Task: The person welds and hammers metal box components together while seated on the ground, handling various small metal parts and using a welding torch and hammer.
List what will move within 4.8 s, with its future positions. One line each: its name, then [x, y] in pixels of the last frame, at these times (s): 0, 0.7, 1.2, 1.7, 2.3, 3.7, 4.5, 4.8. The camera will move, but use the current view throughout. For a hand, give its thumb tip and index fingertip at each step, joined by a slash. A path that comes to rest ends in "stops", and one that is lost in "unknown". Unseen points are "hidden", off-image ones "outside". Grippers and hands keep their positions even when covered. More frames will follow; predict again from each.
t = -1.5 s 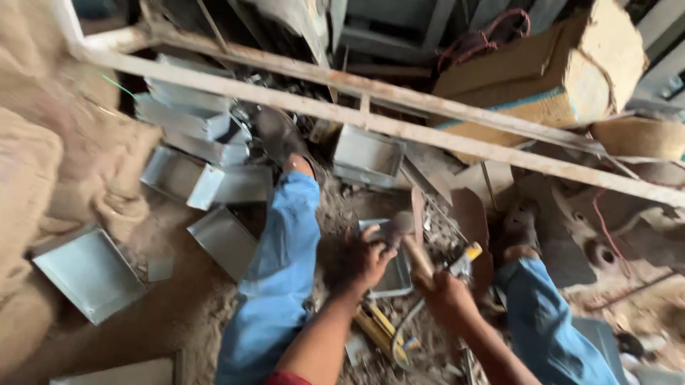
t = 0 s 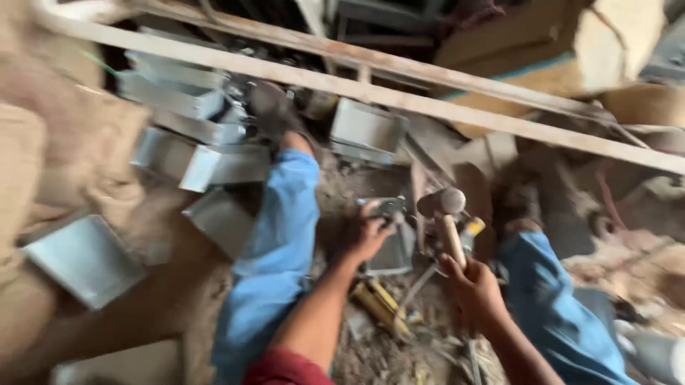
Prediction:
wooden-handled hammer: [448, 225] [431, 233] [419, 238] [644, 237] [433, 225] outside outside outside
small open sheet-metal box: [390, 242] [378, 245] [379, 258] [374, 239] [381, 244] [375, 245] stops
dark steel chisel: [391, 209] [380, 223] [376, 226] [378, 214] [384, 224] hidden [327, 376] [327, 376]
left hand: [385, 239]/[378, 228] [384, 235]/[376, 223] [388, 254]/[382, 242] [380, 228]/[371, 219] [385, 227]/[377, 220] [341, 351]/[335, 338] [298, 299]/[297, 282] [312, 295]/[307, 299]
right hand: [443, 268]/[442, 285] [542, 288]/[544, 312] [417, 272]/[429, 300] [595, 283]/[577, 308] [424, 257]/[430, 283] outside [410, 372]/[413, 363] [408, 364]/[411, 357]

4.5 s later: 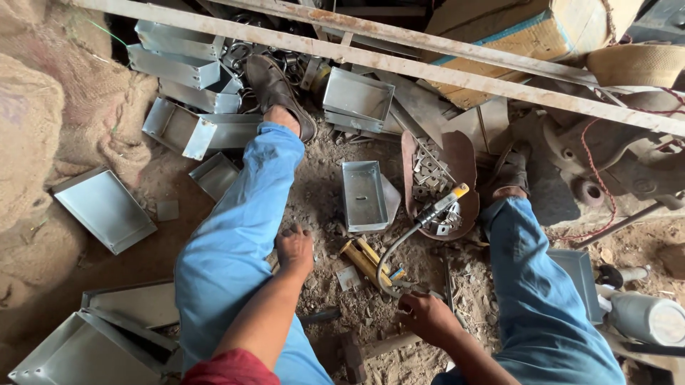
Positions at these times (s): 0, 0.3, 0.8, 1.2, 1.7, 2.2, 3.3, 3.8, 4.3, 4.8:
small open sheet-metal box: [364, 196] [364, 196] [364, 196] [364, 196] [364, 196] [366, 191] [379, 196] stops
metal ring handle with bracket: hidden hidden [357, 262] [374, 245] [359, 245] [339, 230] [341, 226] [371, 188] [377, 186] [377, 187]
left hand: [299, 252]/[298, 237] [310, 247]/[306, 251] [364, 265]/[354, 258] [356, 249]/[360, 253] [350, 233]/[351, 242] [328, 223]/[335, 230] [335, 210]/[338, 223] [380, 168]/[373, 181] [376, 165]/[366, 168] [377, 166]/[366, 167]
right hand: [398, 316]/[402, 308] [395, 306]/[399, 301] [362, 277]/[361, 271] [390, 238]/[381, 239] [379, 240]/[371, 243] [359, 228]/[370, 199] [390, 220]/[380, 212] [377, 204]/[383, 178] [378, 199]/[383, 180] [378, 198]/[382, 178]

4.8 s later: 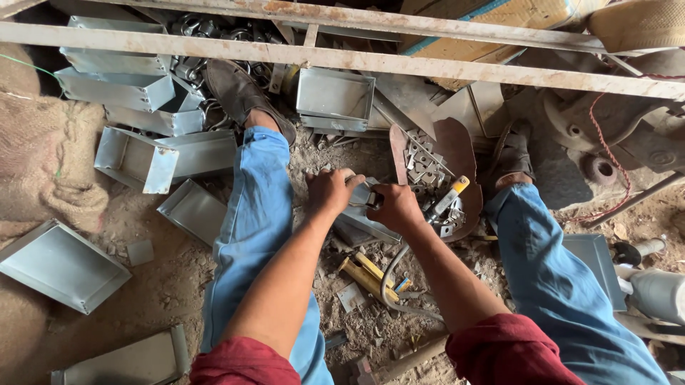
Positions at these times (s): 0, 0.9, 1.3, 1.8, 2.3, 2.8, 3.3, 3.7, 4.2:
wooden-handled hammer: [398, 368] [393, 368] [385, 374] [487, 263] [405, 214] [510, 176] [414, 212] [413, 198] [395, 208]
right hand: [369, 212]/[371, 188] outside/[388, 359] [398, 373]/[395, 363] [504, 311]/[502, 285] [403, 233]/[412, 246] [493, 211]/[488, 212] [407, 235]/[422, 245] [404, 221]/[411, 221] [391, 227]/[404, 237]

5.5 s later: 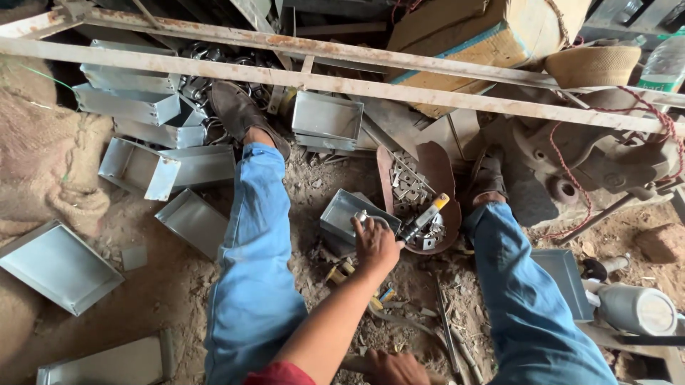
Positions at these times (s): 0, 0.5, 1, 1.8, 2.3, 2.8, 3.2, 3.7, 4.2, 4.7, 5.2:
wooden-handled hammer: [359, 364] [353, 362] [355, 362] [355, 359] [360, 363] [359, 366] [361, 369] [355, 366] [347, 361] [392, 293] [379, 219]
small open sheet-metal box: [355, 217] [351, 221] [354, 229] [351, 231] [356, 231] [352, 225] [349, 216] [343, 217] [355, 220] stops
metal ring handle with bracket: [362, 218] [358, 230] [355, 212] [351, 215] [355, 214] [356, 231] [347, 218] [363, 218] [357, 228] [355, 227] [360, 226]
left hand: [402, 239]/[382, 230] [367, 260]/[360, 248] [349, 200]/[344, 188] [346, 194]/[349, 187] [350, 186]/[352, 182] [389, 266]/[353, 251] [378, 238]/[353, 243] [313, 192]/[319, 219] [370, 262]/[353, 254] stops
right hand: [372, 369]/[374, 354] [356, 364]/[377, 352] [364, 361]/[374, 351] [371, 360]/[368, 342] [360, 367]/[377, 353] [370, 363]/[372, 349] [374, 363]/[374, 347] [365, 375]/[365, 358] [368, 370]/[367, 352] [398, 309]/[397, 320] [382, 230]/[390, 241]

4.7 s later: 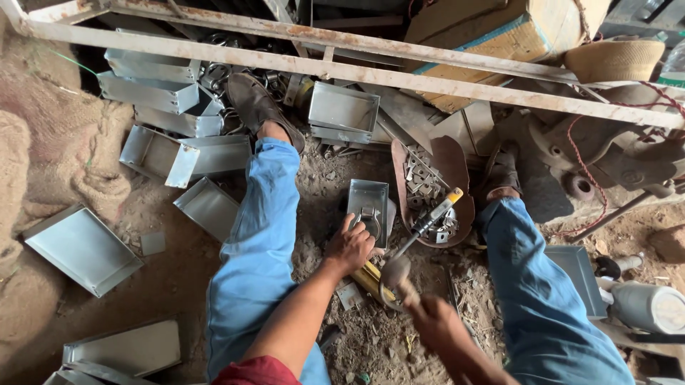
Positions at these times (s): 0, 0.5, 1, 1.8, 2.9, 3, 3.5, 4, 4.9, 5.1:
wooden-handled hammer: [404, 287] [392, 212] [382, 205] [387, 193] [374, 213] [376, 212] [398, 334] [364, 357] stops
small open sheet-metal box: [367, 212] [371, 209] [366, 207] [367, 216] [359, 215] [358, 215] [366, 210] [335, 206] [339, 202] [338, 207]
metal ring handle with bracket: [368, 220] [374, 220] [368, 214] [370, 223] [363, 225] [362, 226] [361, 218] [360, 211] [362, 199] [359, 200]
yellow and black welding electrode holder: [440, 210] [440, 210] [440, 210] [440, 210] [440, 210] [440, 210] [440, 210] [440, 210] [461, 219] [486, 246]
left hand: [382, 251]/[366, 247] [381, 255]/[369, 250] [383, 254]/[366, 248] [385, 257]/[365, 254] [376, 261]/[357, 259] [376, 261]/[358, 259] [369, 201]/[358, 212] [310, 181]/[310, 197] [300, 180]/[312, 193] [298, 188]/[313, 200]
right hand: [409, 302]/[408, 314] [396, 223]/[404, 235] [381, 209]/[385, 228] [387, 205]/[392, 221] [376, 217]/[387, 243] [379, 219]/[389, 244] [405, 345]/[400, 334] [423, 247]/[418, 253] [456, 210]/[450, 216] [505, 248]/[476, 245]

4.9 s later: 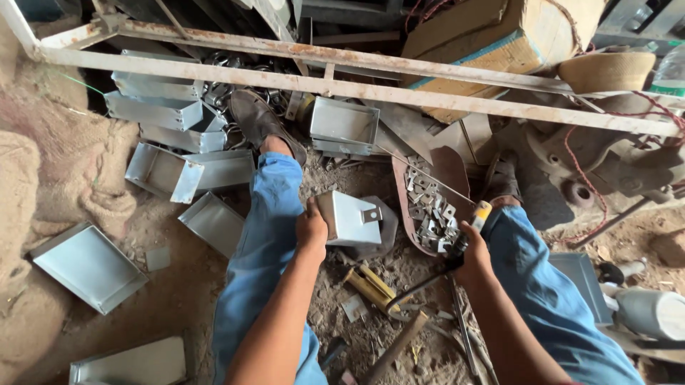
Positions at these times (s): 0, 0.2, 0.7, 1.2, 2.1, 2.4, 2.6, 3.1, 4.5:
small open sheet-metal box: [348, 218] [347, 223] [349, 221] [352, 219] [361, 225] [354, 220] stops
yellow and black welding electrode holder: [470, 232] [499, 264] [500, 369] [459, 342] [474, 339] [460, 330] [459, 331] [460, 332] [465, 333]
left hand: [309, 198]/[321, 210] [307, 205]/[321, 216] [316, 201]/[327, 210] [319, 199]/[325, 213] [327, 200]/[324, 209] [321, 196]/[325, 211] stops
right hand: [465, 223]/[458, 229] [516, 260]/[487, 258] [459, 374]/[488, 336] [437, 358]/[466, 321] [451, 366]/[476, 337] [438, 355]/[467, 323] [438, 353]/[471, 323] [438, 356]/[468, 325] [446, 360]/[471, 328]

